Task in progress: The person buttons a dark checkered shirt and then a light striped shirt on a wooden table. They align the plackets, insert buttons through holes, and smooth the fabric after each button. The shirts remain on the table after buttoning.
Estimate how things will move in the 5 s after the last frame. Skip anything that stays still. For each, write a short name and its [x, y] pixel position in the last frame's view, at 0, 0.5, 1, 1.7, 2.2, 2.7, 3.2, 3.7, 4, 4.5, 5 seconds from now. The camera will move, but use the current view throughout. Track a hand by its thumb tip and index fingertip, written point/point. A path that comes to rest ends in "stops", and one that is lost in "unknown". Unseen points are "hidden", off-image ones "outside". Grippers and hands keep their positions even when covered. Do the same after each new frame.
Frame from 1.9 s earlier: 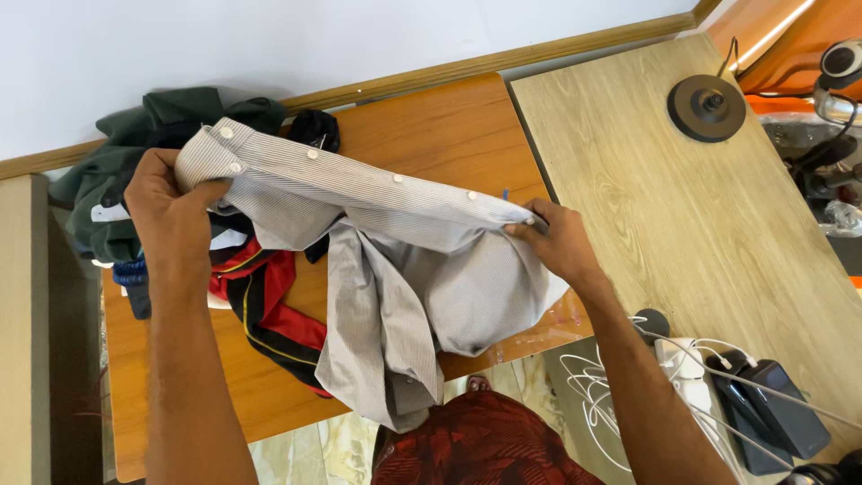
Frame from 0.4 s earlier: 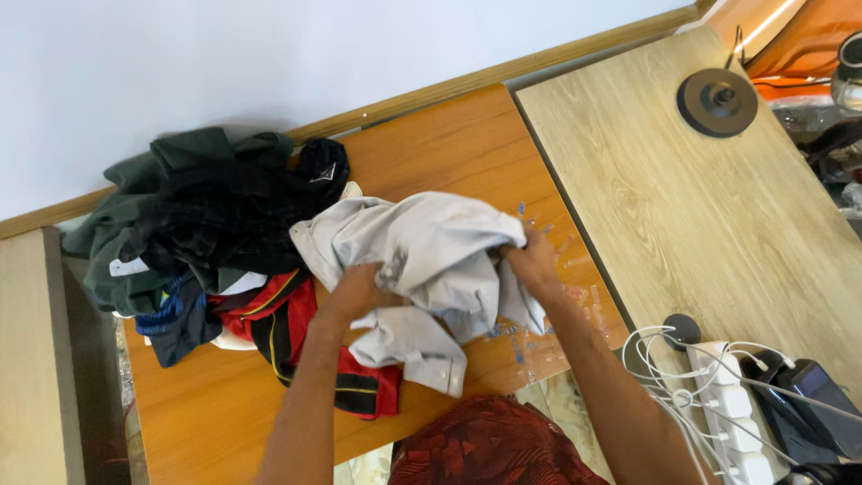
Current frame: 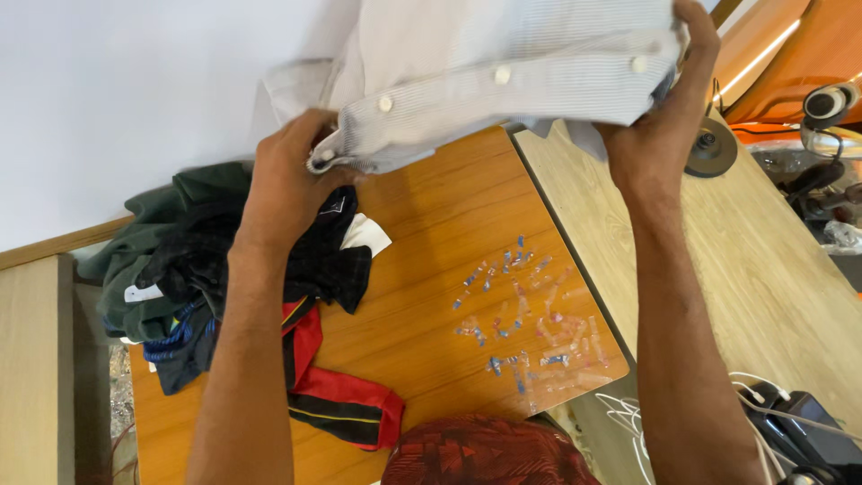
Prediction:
light striped button-up shirt: [478, 67] [436, 204] [444, 259] [444, 254] [447, 261] [443, 260] [440, 257] stops
left hand: [356, 173]/[336, 129] [307, 300]/[299, 293] [311, 371]/[312, 370] [340, 339]/[328, 341] [313, 283]/[297, 256] [300, 277]/[291, 278] [319, 324]/[311, 317] [340, 339]/[332, 332] [341, 341]/[336, 329] [348, 344]/[345, 335] [352, 348]/[343, 337]
right hand: [602, 103]/[656, 37] [587, 260]/[586, 244] [626, 251]/[627, 246] [468, 333]/[462, 308] [363, 370]/[343, 330] [361, 363]/[359, 350] [352, 344]/[361, 332] [352, 343]/[348, 334] [354, 340]/[353, 335] [361, 337]/[366, 330] [359, 338]/[359, 327]

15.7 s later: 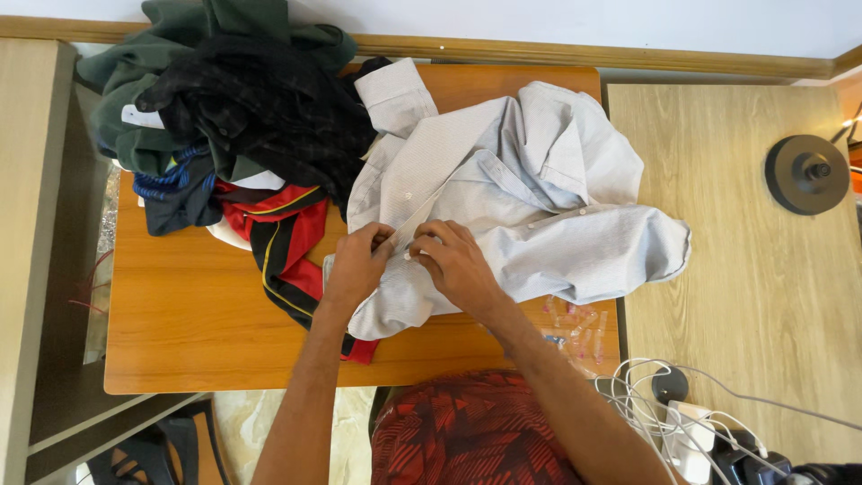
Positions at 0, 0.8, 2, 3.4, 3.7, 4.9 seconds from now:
left hand: [395, 238]/[392, 235] [405, 242]/[401, 240] [401, 249]/[400, 248] [397, 253]/[393, 247] [398, 250]/[388, 247] [409, 241]/[409, 230]
right hand: [418, 260]/[416, 252] [415, 265]/[415, 253] [408, 260]/[411, 254] [406, 252]/[407, 242] [402, 250]/[401, 240] [441, 268]/[441, 250]

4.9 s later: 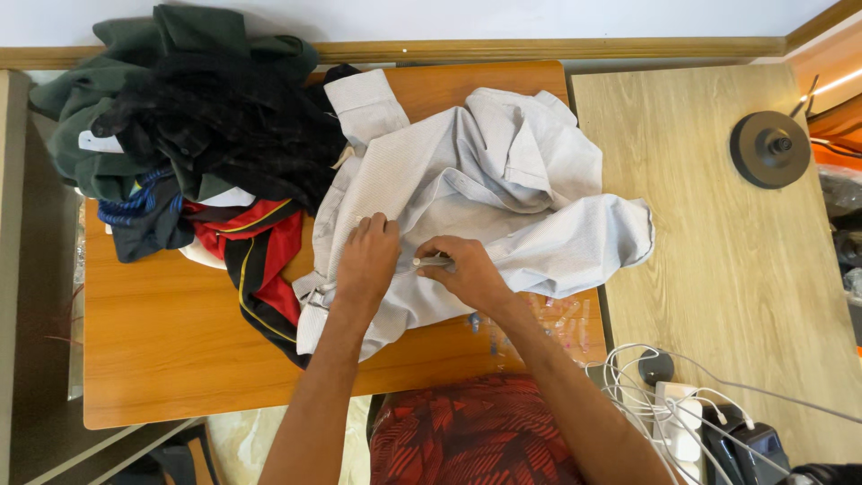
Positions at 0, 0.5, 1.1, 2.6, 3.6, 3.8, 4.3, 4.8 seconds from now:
left hand: [389, 248]/[388, 237] [410, 244]/[405, 242] [418, 252]/[407, 249] [419, 251]/[414, 252] [410, 248]/[406, 245] [430, 232]/[421, 227] [437, 211]/[432, 207] [457, 218]/[449, 219]
right hand: [421, 274]/[420, 255] [422, 262]/[422, 251] [425, 258]/[424, 247] [428, 255]/[427, 245] [477, 251]/[481, 241] [473, 249]/[477, 236] [476, 245]/[473, 236] [478, 237]/[472, 230]

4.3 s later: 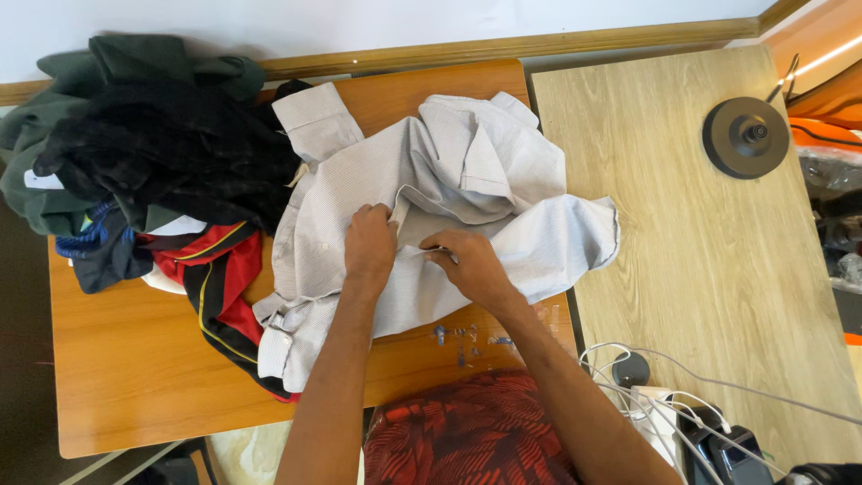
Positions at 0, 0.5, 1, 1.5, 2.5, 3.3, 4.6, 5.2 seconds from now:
left hand: [395, 220]/[390, 217] [410, 228]/[404, 229] [415, 239]/[409, 233] [417, 244]/[414, 241] [422, 253]/[414, 245] [377, 265]/[365, 266] [422, 262]/[411, 262] [415, 267]/[417, 261]
right hand: [427, 256]/[424, 246] [427, 248]/[420, 242] [427, 247]/[425, 237] [430, 246]/[422, 238] [427, 248]/[427, 239] [423, 260]/[425, 238] [453, 261]/[456, 253] [460, 268]/[458, 257]

